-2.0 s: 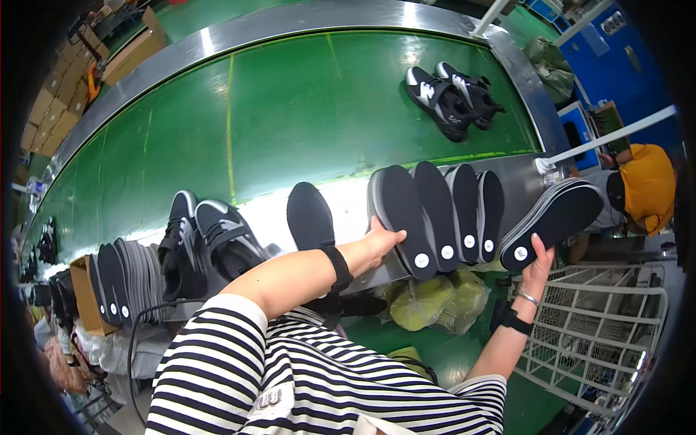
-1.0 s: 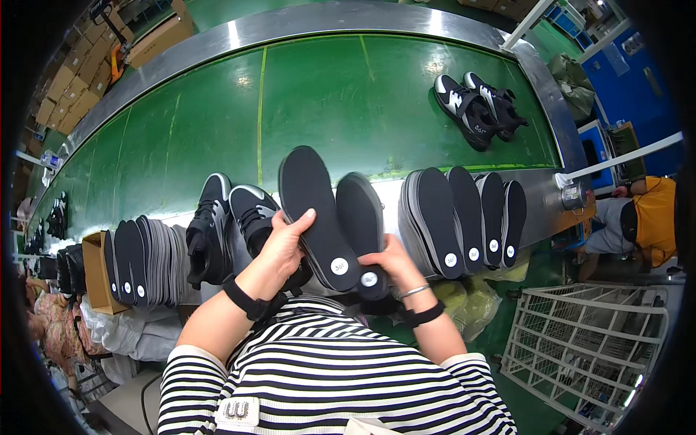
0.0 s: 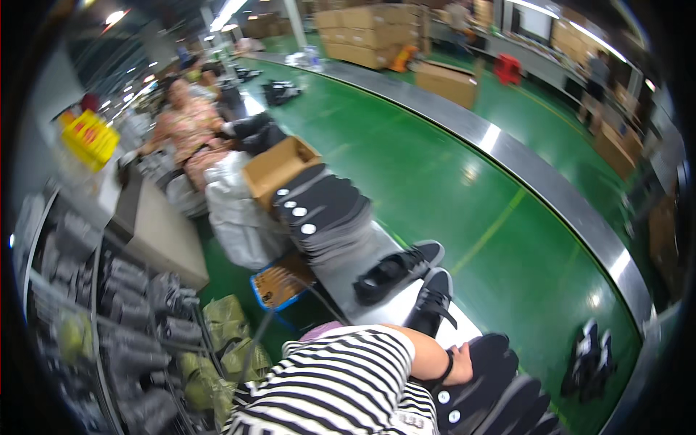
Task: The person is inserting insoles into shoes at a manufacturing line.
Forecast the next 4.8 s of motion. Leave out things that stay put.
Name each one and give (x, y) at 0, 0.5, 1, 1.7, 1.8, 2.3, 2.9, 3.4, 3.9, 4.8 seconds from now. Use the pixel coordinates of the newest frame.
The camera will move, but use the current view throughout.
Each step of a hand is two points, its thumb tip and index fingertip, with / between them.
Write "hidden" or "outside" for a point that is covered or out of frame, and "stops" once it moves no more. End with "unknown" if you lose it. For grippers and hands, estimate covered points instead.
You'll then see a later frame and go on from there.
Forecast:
stack of black insoles: (474, 375) (487, 352) (488, 359) (432, 353) stops
black insole with white sticker: hidden hidden hidden hidden hidden (471, 380) (471, 361) (420, 319) (404, 308) hidden
left hand: (464, 370)/(463, 344) (477, 370)/(480, 332) (475, 375)/(474, 341) (439, 320)/(448, 309) (408, 283)/(414, 278) (375, 296)/(380, 282) (411, 292)/(414, 290) (427, 289)/(432, 282) stops
right hand: outside outside (542, 423)/(548, 423) (491, 406)/(498, 400) (455, 387)/(470, 379) (450, 389)/(470, 389) (467, 365)/(472, 367) (415, 328)/(422, 328) (402, 317)/(411, 322) (415, 320)/(421, 322)

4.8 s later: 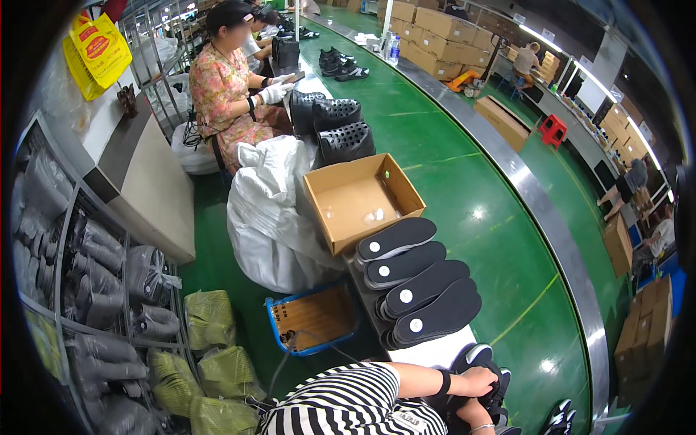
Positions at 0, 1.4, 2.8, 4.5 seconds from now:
black and silver sneaker: (468, 375) (459, 383) (486, 375) (472, 368)
black insole with white sticker: hidden (448, 402) (493, 415) (490, 419)
left hand: (490, 388)/(493, 383) (483, 380)/(481, 375) (505, 398)/(506, 370) (463, 404)/(474, 384)
right hand: (460, 403)/(463, 405) (478, 408)/(473, 403) (474, 433)/(471, 432) outside

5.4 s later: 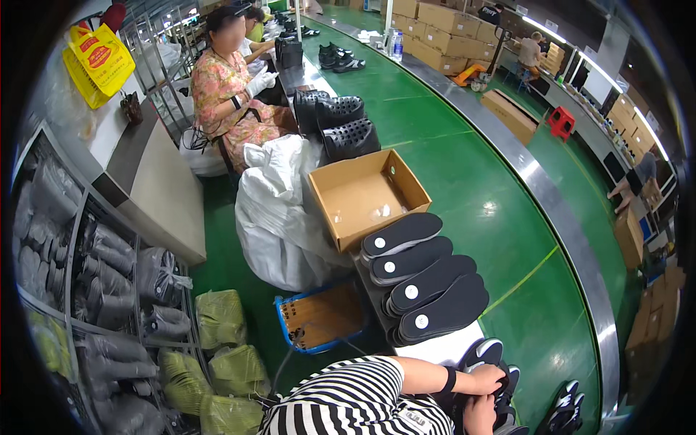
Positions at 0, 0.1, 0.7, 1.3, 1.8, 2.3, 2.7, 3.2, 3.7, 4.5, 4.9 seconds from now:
black and silver sneaker: (476, 370) (476, 370) (474, 370) (469, 373) (478, 380) (472, 381) (472, 381) (480, 387) (482, 385) (487, 369) (487, 369)
black and silver sneaker: (507, 389) (507, 389) (507, 389) (507, 389) (507, 389) (507, 389) (507, 389) (494, 408) (494, 406) (502, 402) (511, 402)
black insole with white sticker: (470, 405) hidden hidden hidden hidden (467, 397) (466, 396) hidden hidden (479, 382) (479, 382)
left hand: (498, 385)/(498, 381) (498, 386)/(497, 380) (498, 382)/(498, 378) (489, 383)/(485, 380) (487, 397)/(491, 391) (491, 382)/(491, 381) (492, 381)/(492, 381) (477, 400)/(493, 399) (479, 397)/(496, 394) (466, 418)/(507, 405) outside/(515, 433)
right hand: (470, 398)/(480, 397) (465, 417)/(481, 415) (468, 397)/(468, 394) (451, 402)/(451, 404) (443, 393)/(442, 390) (437, 414)/(452, 402) (431, 414)/(454, 399) outside outside outside outside

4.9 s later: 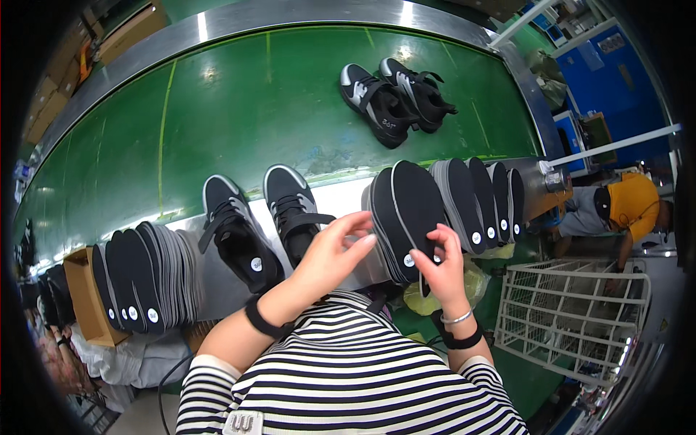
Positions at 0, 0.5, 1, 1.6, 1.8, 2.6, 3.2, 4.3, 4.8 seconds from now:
black and silver sneaker: (239, 234) (239, 234) (239, 234) (239, 234) (239, 234) (239, 234) (239, 234) (234, 221) (182, 109)
black and silver sneaker: (294, 213) (294, 213) (296, 228) (308, 237) (309, 227) (316, 235) (309, 237) (288, 230) (232, 124)
black insole with white sticker: (419, 217) (397, 236) (412, 257) (369, 289) (351, 290) (343, 258) hidden (300, 255) hidden
left hand: (371, 241)/(367, 215) (381, 239)/(385, 221) (328, 241)/(315, 202) (324, 239)/(316, 226) (321, 232)/(315, 218) (319, 217)/(314, 220) (323, 223)/(321, 224) (304, 263)/(265, 214) (218, 130)/(206, 97)
right hand: (414, 255)/(431, 237) (397, 278)/(412, 256) (415, 278)/(414, 271) (358, 281)/(364, 280) (336, 281)/(342, 282) (364, 285)/(371, 272) (342, 259)/(345, 257) (323, 256)/(321, 252) (342, 261)/(342, 241)

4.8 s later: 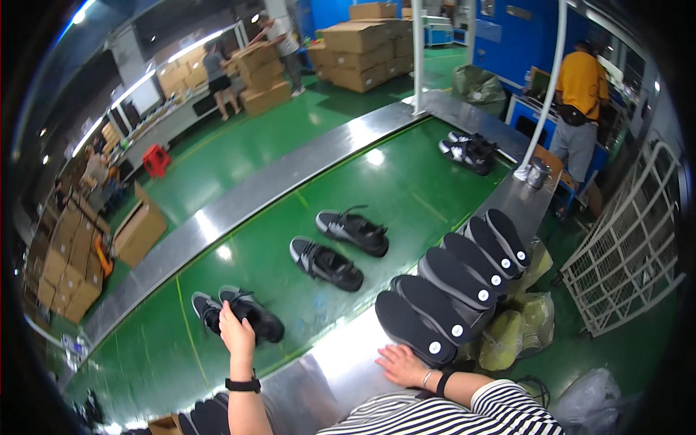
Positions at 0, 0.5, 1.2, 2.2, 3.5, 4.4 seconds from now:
black and silver sneaker: (212, 313) (199, 332) stops
black and silver sneaker: (252, 313) hidden hidden (224, 322) stops
black and silver sneaker: (326, 264) (326, 264) (298, 307) (287, 374) (305, 368) (304, 367)
black and silver sneaker: (352, 232) (352, 232) (338, 298) (333, 362) (350, 352) (343, 351)
left hand: (244, 320)/(224, 301) (354, 263)/(350, 233) (312, 308)/(311, 299) (331, 407)/(329, 394) (347, 403)/(349, 394) (347, 401)/(349, 392)
right hand: (386, 373)/(378, 359) (378, 378)/(376, 368) (376, 374)/(375, 365) (419, 353)/(409, 336) (437, 246)/(439, 231) (475, 260)/(482, 239)

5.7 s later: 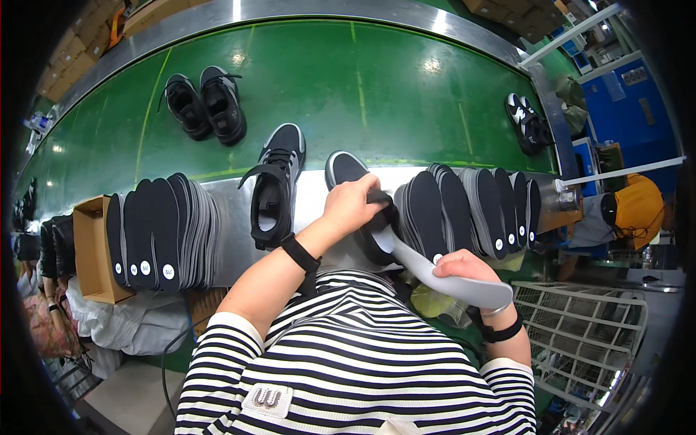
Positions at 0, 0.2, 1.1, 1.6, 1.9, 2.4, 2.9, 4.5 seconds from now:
black and silver sneaker: (276, 185) (276, 185) (276, 185) (276, 185) (276, 185) (276, 185) (276, 177) (311, 195)
black insole with white sticker: (444, 274) (421, 258) (396, 244) (385, 237) (379, 239) (375, 235) hidden (378, 229)
left hand: (382, 204)/(373, 191) (381, 202)/(374, 200) (376, 197)/(371, 192) (374, 200)/(369, 195) (374, 197)/(370, 192) (379, 201)/(371, 187) (257, 206)/(262, 191) (324, 205)/(322, 192)
right hand: (440, 267)/(438, 279) (411, 250)/(411, 257) (384, 237)/(385, 237) (392, 259)/(392, 252) (383, 258)/(382, 238) (399, 230)/(393, 235) (392, 261)/(392, 251) (442, 219)/(456, 212)

